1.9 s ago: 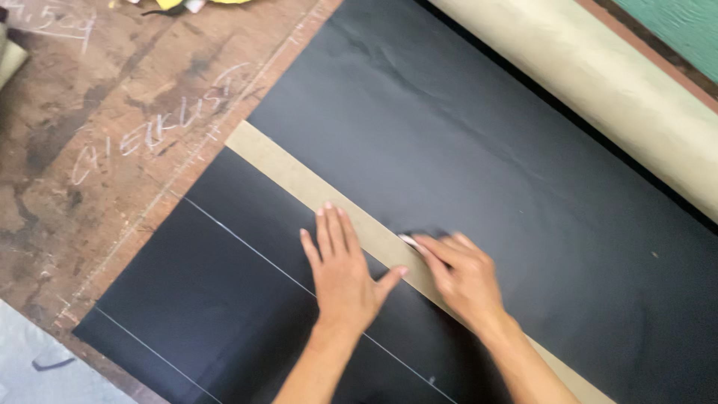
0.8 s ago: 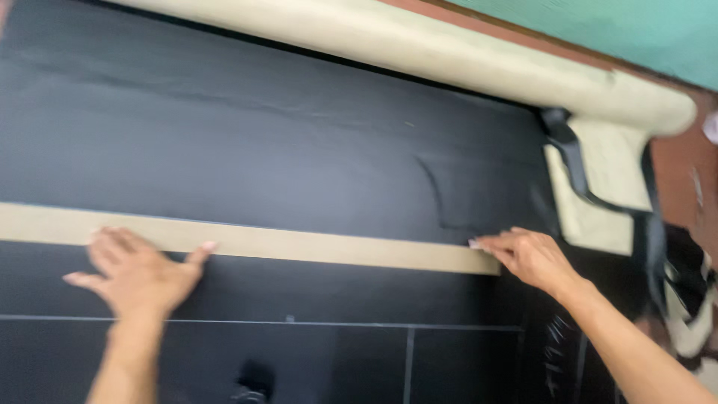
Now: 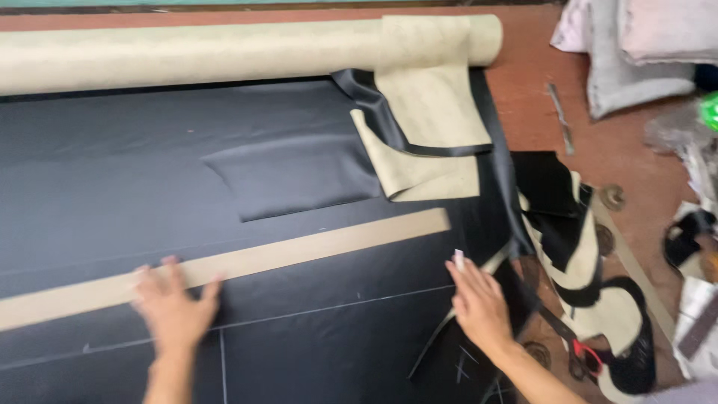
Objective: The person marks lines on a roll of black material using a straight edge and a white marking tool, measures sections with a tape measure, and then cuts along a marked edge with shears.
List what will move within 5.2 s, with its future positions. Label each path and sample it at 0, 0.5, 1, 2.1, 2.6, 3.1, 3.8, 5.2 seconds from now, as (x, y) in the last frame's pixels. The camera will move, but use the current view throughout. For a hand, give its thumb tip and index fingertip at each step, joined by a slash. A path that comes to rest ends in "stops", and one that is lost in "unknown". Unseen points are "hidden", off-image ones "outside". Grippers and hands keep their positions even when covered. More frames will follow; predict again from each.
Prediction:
long tan straight edge: (219, 267) (295, 249) stops
white marking chalk: (459, 260) (485, 261) (368, 318) (384, 218) (389, 212) (350, 224) (336, 226) (335, 228)
black tape measure: hidden hidden (325, 364) (384, 380) (329, 359) stops
black material piece with chalk writing: (469, 365) (485, 350) (482, 341) stops
left hand: (220, 279)/(167, 256) (101, 371)/(22, 380) (321, 368)/(311, 363) (380, 362)/(376, 363) (330, 345)/(329, 351) stops
right hand: (457, 290)/(450, 261) (476, 287)/(474, 262) (382, 344)/(372, 329) (392, 240)/(382, 227) (395, 230)/(384, 219) (361, 228)/(348, 226) (345, 225)/(333, 220) (344, 227)/(333, 223)

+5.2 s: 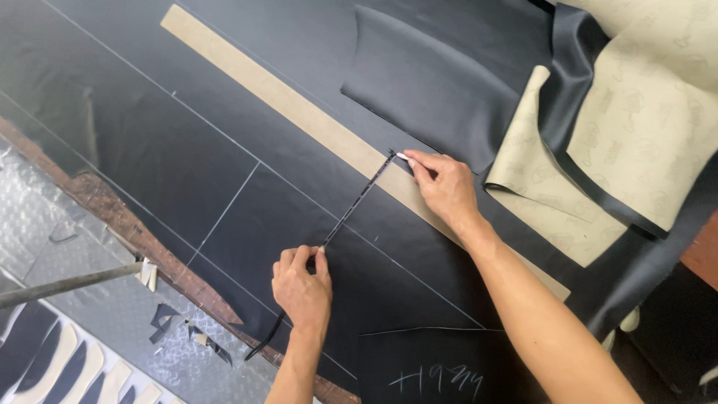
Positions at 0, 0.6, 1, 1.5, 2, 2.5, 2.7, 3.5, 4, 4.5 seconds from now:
long tan straight edge: (348, 144) (348, 144) (348, 144) (361, 151) (256, 66) (210, 53) (225, 60) (246, 61) (246, 64) (231, 46)
white marking chalk: (404, 157) (402, 152) (400, 150) (490, 207) (388, 123) (418, 151) (419, 155) (417, 167) (418, 166) (420, 153)
black tape measure: (311, 261) (311, 258) (309, 256) (304, 263) (299, 270) stops
left hand: (320, 250)/(316, 253) (323, 249)/(319, 251) (322, 247)/(314, 251) (318, 249)/(296, 224) (268, 187)/(254, 155) (207, 72)/(168, 33) (211, 72)/(173, 33) (224, 68)/(181, 22) (224, 69)/(182, 27) (219, 63)/(175, 22)
right hand: (413, 162)/(406, 150) (413, 159)/(408, 150) (404, 152)/(400, 145) (457, 242)/(477, 210) (370, 159)/(381, 126) (391, 180)/(408, 152) (395, 178)/(407, 154) (392, 189)/(404, 168) (393, 187)/(404, 166) (398, 174)/(407, 151)

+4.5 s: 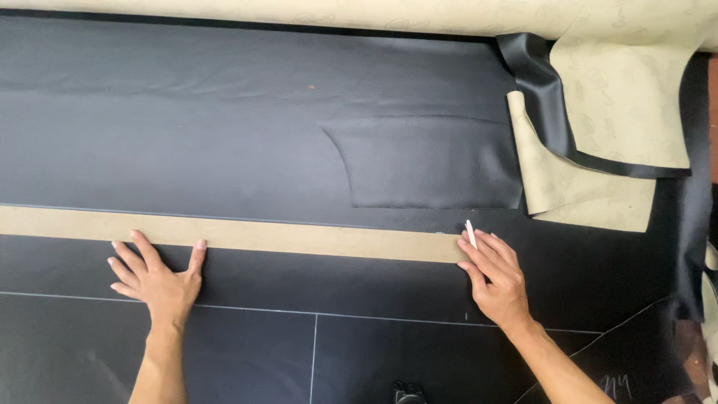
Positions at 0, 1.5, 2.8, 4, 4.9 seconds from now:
long tan straight edge: (224, 233) (156, 238) (310, 378) (459, 298) (459, 313)
white marking chalk: (471, 233) (90, 214) outside outside outside
left hand: (204, 246)/(132, 233) (270, 238)/(196, 225) (331, 367)/(324, 339) (409, 247)/(415, 217) (451, 345)/(451, 261)
right hand: (460, 262)/(460, 240) (101, 212)/(92, 211) outside outside outside

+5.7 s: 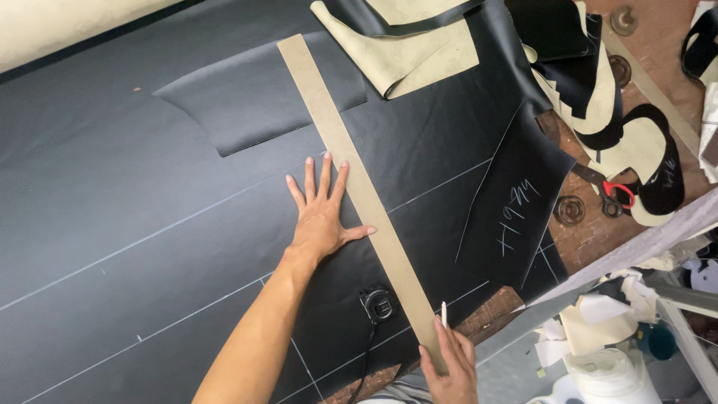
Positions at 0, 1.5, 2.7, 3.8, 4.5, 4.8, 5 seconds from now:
long tan straight edge: (366, 200) (352, 224) stops
white marking chalk: (444, 314) (271, 324) (365, 130) (376, 148) (351, 152) stops
black tape measure: (378, 304) (263, 360) (55, 292) (60, 297) (51, 290) stops
left hand: (376, 237)/(342, 162) (268, 363)/(266, 360) (53, 293)/(40, 292) (71, 295)/(57, 294) (64, 289)/(47, 290) stops
right hand: (422, 351)/(438, 321) (288, 346)/(280, 326) (362, 142)/(361, 132) (386, 154)/(386, 143) (360, 154)/(358, 150) stops

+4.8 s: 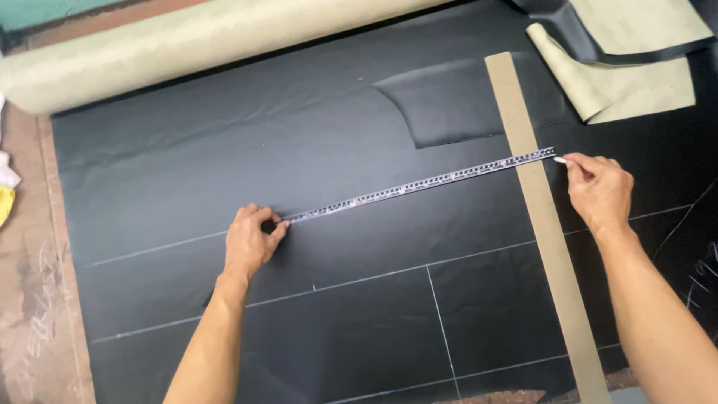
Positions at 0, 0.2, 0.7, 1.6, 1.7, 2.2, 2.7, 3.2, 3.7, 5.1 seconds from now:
white marking chalk: (561, 160) (559, 159) (595, 162) (579, 172) (581, 172) (592, 181) (596, 198) (598, 200) (595, 197) (579, 175)
black tape measure: (268, 226) (266, 228) (283, 266) (287, 266) (287, 263) (288, 263) (286, 264) (274, 262) (276, 262) (288, 254)
left hand: (286, 224)/(275, 223) (285, 226)/(274, 224) (301, 263)/(291, 258) (305, 265)/(295, 263) (305, 265)/(296, 263) (303, 265)/(291, 263) (304, 264)/(295, 260) (294, 260)/(286, 257) (296, 264)/(287, 259) (305, 255)/(295, 253)
right hand: (569, 163)/(567, 160) (569, 162)/(567, 158) (602, 170)/(603, 155) (582, 180)/(581, 167) (584, 179)/(582, 166) (598, 188)/(598, 176) (604, 203)/(599, 194) (603, 203)/(601, 193) (601, 203)/(598, 192) (570, 193)/(574, 173)

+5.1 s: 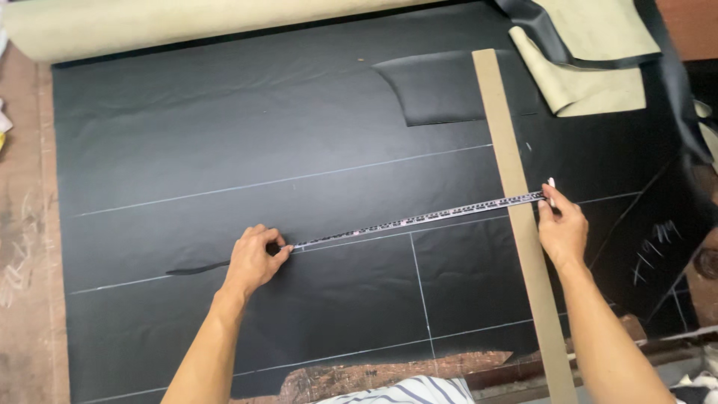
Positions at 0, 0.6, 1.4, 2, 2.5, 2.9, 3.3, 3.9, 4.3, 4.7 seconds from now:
white marking chalk: (551, 187) (554, 188) (559, 188) (555, 177) (530, 157) (533, 162) (534, 155) (540, 164) (528, 169) (526, 168)
black tape measure: (273, 247) (274, 245) (275, 247) (270, 239) (248, 202) (251, 199) (257, 198) (242, 208) (254, 203) (251, 198)
left hand: (290, 249)/(280, 246) (292, 246)/(281, 245) (292, 248)/(281, 246) (287, 242)/(278, 240) (266, 207)/(254, 204) (269, 201)/(259, 198) (270, 205)/(260, 201) (264, 213)/(254, 208) (267, 207)/(258, 203) (269, 204)/(259, 200)
right hand: (542, 204)/(547, 186) (543, 200)/(547, 183) (547, 200)/(553, 184) (545, 192)/(550, 174) (525, 176)/(525, 156) (525, 181)/(526, 160) (526, 175)/(527, 154) (547, 169)/(544, 161) (539, 177)/(533, 167) (528, 169)/(526, 166)

